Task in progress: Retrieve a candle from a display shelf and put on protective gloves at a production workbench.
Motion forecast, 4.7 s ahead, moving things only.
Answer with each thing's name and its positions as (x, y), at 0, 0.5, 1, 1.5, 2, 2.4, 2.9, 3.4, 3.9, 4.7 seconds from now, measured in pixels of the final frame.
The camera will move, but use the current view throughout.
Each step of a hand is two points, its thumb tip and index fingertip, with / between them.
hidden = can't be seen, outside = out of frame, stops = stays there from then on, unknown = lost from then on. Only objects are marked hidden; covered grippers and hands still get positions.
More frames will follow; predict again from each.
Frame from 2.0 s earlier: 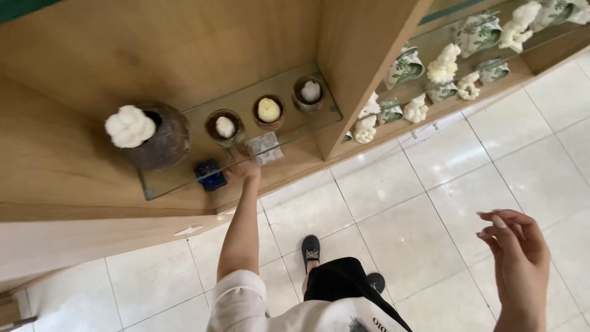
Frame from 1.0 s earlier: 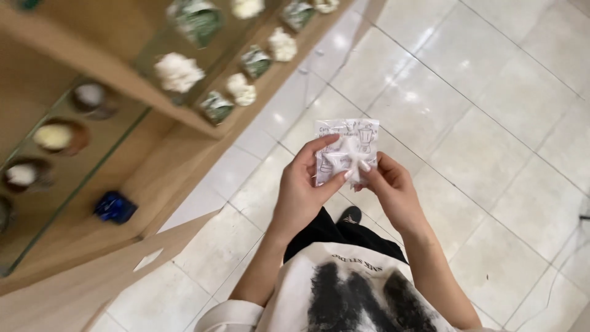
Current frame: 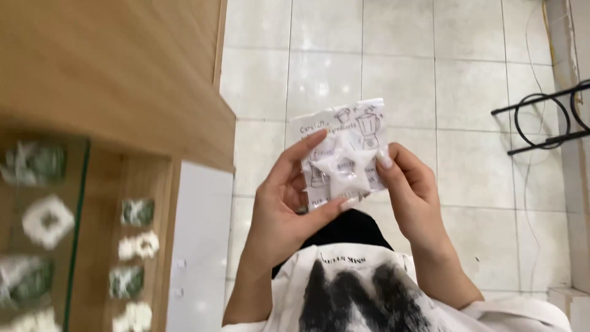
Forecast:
white star candle in printed clear packet: (341, 157) outside outside outside outside outside outside outside outside outside
left hand: (344, 199)/(319, 130) outside outside outside outside outside outside outside outside outside
right hand: (385, 158)/(378, 175) outside outside outside outside outside outside outside outside outside

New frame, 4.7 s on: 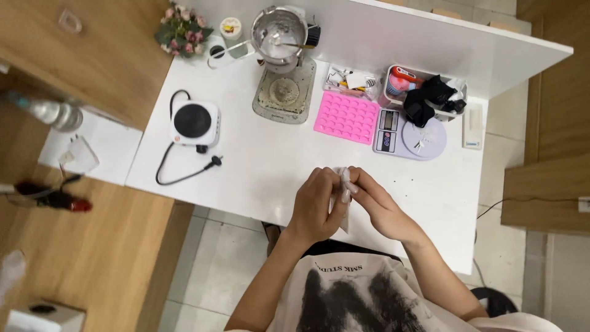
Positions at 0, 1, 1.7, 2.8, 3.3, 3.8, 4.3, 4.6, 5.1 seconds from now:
white star candle in printed clear packet: (342, 194) (331, 176) (345, 161) (341, 166) stops
black fabric bundle: (427, 99) (427, 99) (427, 99) (427, 99) (420, 100) (430, 79) (428, 92) (424, 84) (431, 81)
left hand: (345, 191)/(337, 189) (321, 165)/(316, 162) (350, 166)/(331, 158) (313, 174)/(310, 166) (315, 172)/(313, 163) (322, 174)/(320, 162) (319, 176)/(320, 162) (318, 176)/(320, 162) (340, 154)/(338, 138)
right hand: (351, 189)/(342, 190) (338, 171)/(338, 169) (342, 161)/(349, 160) (410, 127)/(429, 120) (401, 106)/(420, 107) (440, 74)/(444, 76) (419, 93)/(432, 90) (405, 92)/(425, 90) (346, 145)/(351, 134)

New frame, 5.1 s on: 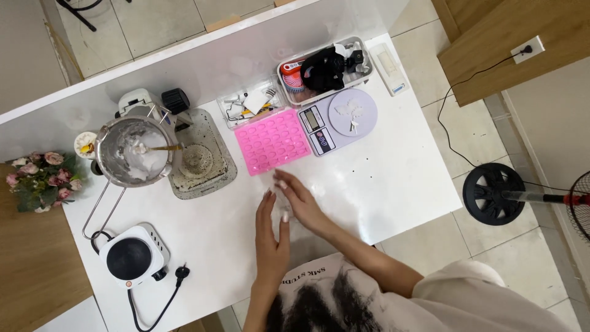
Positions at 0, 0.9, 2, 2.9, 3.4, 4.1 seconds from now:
small wrapper scraps: hidden hidden hidden (369, 129) (378, 154) (396, 194)
left hand: (282, 216)/(271, 196) (300, 246)/(291, 227) (297, 255)/(292, 239) (287, 271)/(281, 254) (306, 193)/(298, 192) (307, 169)/(304, 171)
right hand: (284, 191)/(282, 169) (352, 120)/(372, 126) (366, 110)/(369, 122) (375, 120)/(378, 124) (386, 145)/(384, 148) (400, 184)/(395, 190)

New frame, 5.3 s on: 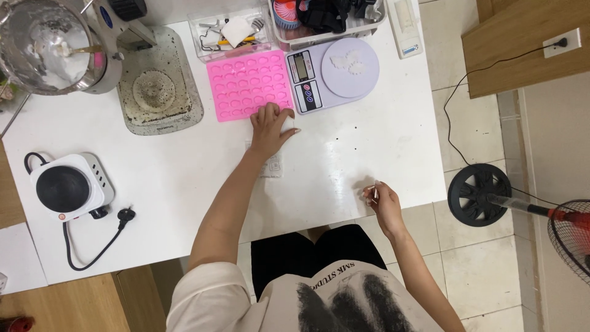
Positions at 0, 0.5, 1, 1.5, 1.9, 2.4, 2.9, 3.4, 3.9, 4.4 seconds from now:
small wrapper scraps: (372, 194) (366, 196) (342, 177) (351, 216) (348, 212) (350, 206) (345, 197) (345, 199) (338, 231) (347, 242)
left hand: (298, 133)/(293, 119) (297, 137)/(287, 133) (285, 146)/(279, 142) (303, 137)/(300, 126) (302, 139)/(300, 132) (298, 137)/(297, 129) (299, 142)/(294, 133) (306, 154)/(301, 135) (314, 212)/(311, 190) (306, 235)/(311, 230)
right hand: (378, 182)/(370, 191) (371, 186)/(360, 194) (347, 167)/(334, 171) (357, 206)/(343, 213) (352, 201)/(340, 208) (353, 198)/(341, 206) (349, 188)/(336, 196) (347, 190)/(336, 198) (341, 225)/(329, 223) (349, 235)/(344, 240)

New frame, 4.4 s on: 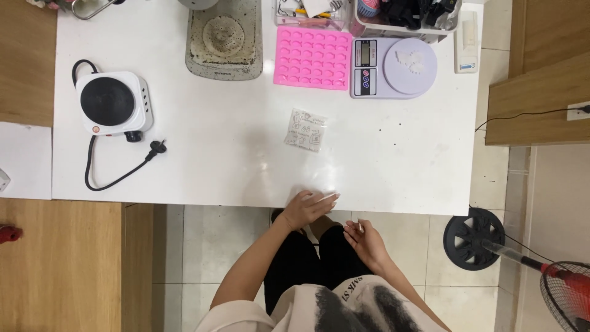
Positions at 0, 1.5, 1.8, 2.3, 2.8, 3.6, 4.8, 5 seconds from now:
small wrapper scraps: (358, 226) (241, 266) (263, 256) (280, 267) (203, 323) outside outside outside
left hand: (325, 208)/(332, 203) (240, 275)/(247, 268) (262, 260)/(270, 255) (277, 262)/(282, 261) (211, 302)/(218, 298) outside outside outside
right hand: (361, 220)/(354, 224) (239, 261)/(247, 254) (260, 248)/(272, 251) (270, 257)/(280, 262) (195, 313)/(209, 313) outside outside outside

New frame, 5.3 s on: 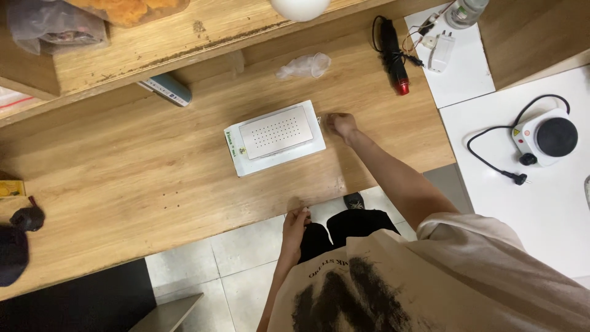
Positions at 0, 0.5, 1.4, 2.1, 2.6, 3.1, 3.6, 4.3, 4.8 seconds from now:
white box with perforated metal case on top: (275, 137) (275, 137) (275, 137) (278, 145) (322, 152) (423, 207) outside outside outside
left hand: (305, 210)/(307, 210) (334, 207)/(337, 216) (242, 182)/(240, 188) unknown
right hand: (333, 113)/(327, 116) (416, 195)/(410, 192) (432, 192)/(418, 186) (329, 121)/(316, 131) (334, 144)/(327, 166) (463, 231)/(438, 221) (587, 282)/(564, 278) (571, 300)/(549, 306) (579, 331)/(557, 320)

